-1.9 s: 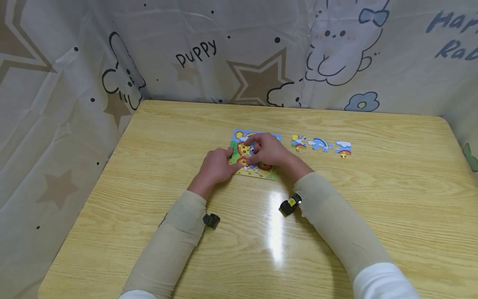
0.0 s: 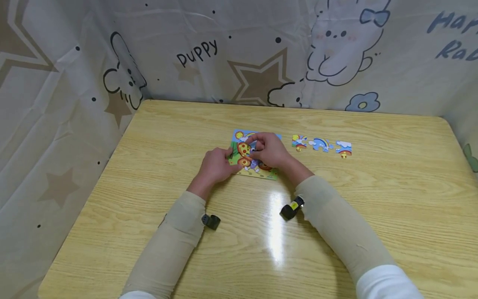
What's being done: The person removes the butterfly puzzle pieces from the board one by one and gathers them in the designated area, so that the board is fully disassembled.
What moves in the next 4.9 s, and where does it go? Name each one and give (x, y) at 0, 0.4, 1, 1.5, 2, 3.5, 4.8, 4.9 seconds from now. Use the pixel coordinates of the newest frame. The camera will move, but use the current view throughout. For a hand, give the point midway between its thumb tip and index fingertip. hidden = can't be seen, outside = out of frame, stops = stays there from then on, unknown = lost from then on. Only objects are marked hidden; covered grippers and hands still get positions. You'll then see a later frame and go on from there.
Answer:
butterfly left wing puzzle piece with green edge: (243, 149) (243, 148) (242, 148) (244, 149) (244, 149) (269, 153) (297, 157) (298, 157)
right hand: (247, 149) (246, 149) (246, 147) (248, 148) (244, 152) (269, 156) (296, 159) (297, 160)

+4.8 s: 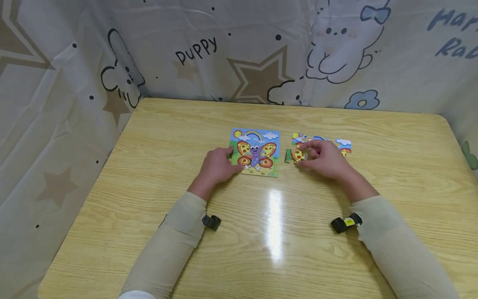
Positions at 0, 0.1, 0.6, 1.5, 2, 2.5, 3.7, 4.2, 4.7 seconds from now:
right hand: (296, 158) (297, 158) (301, 159) (276, 152) (258, 153) (254, 153) (256, 151) (259, 149) (259, 148)

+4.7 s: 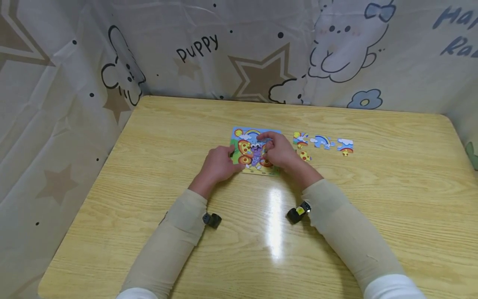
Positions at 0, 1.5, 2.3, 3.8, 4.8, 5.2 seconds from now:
purple butterfly face puzzle piece: (256, 149) (256, 149) (256, 149) (280, 153) (312, 157) (319, 159)
right hand: (260, 148) (256, 150) (255, 149) (279, 154) (309, 157) (318, 159)

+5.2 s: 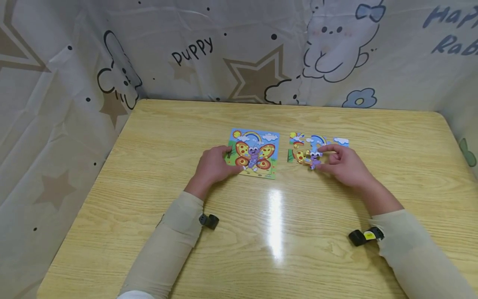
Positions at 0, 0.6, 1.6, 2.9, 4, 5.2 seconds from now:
right hand: (314, 158) (318, 161) (289, 156) (267, 156) stops

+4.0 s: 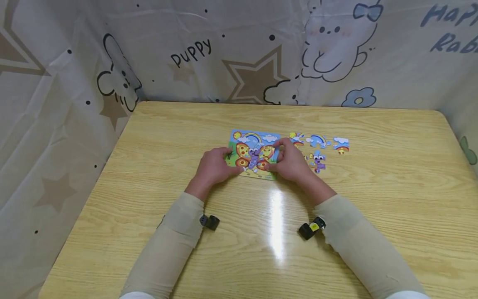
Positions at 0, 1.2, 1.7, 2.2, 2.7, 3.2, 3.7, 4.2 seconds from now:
butterfly right wing puzzle piece: (267, 152) (267, 151) (265, 150) (259, 150) (258, 148) (256, 147) (253, 147) (252, 147)
right hand: (268, 157) (266, 157) (263, 150) (260, 153) (256, 149) stops

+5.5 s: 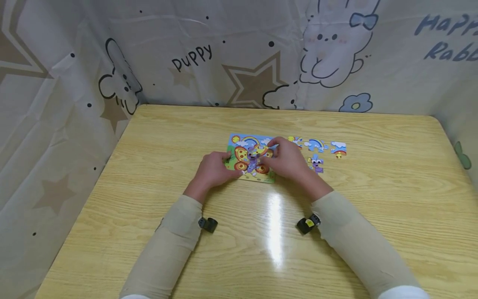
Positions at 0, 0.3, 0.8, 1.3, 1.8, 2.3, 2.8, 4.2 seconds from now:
butterfly right wing puzzle piece: (261, 150) (268, 152) (286, 151) (302, 152) (318, 154) (334, 159) (341, 162) hidden
right hand: (263, 152) (270, 153) (287, 153) (303, 154) (318, 157) (335, 161) (341, 164) (320, 160)

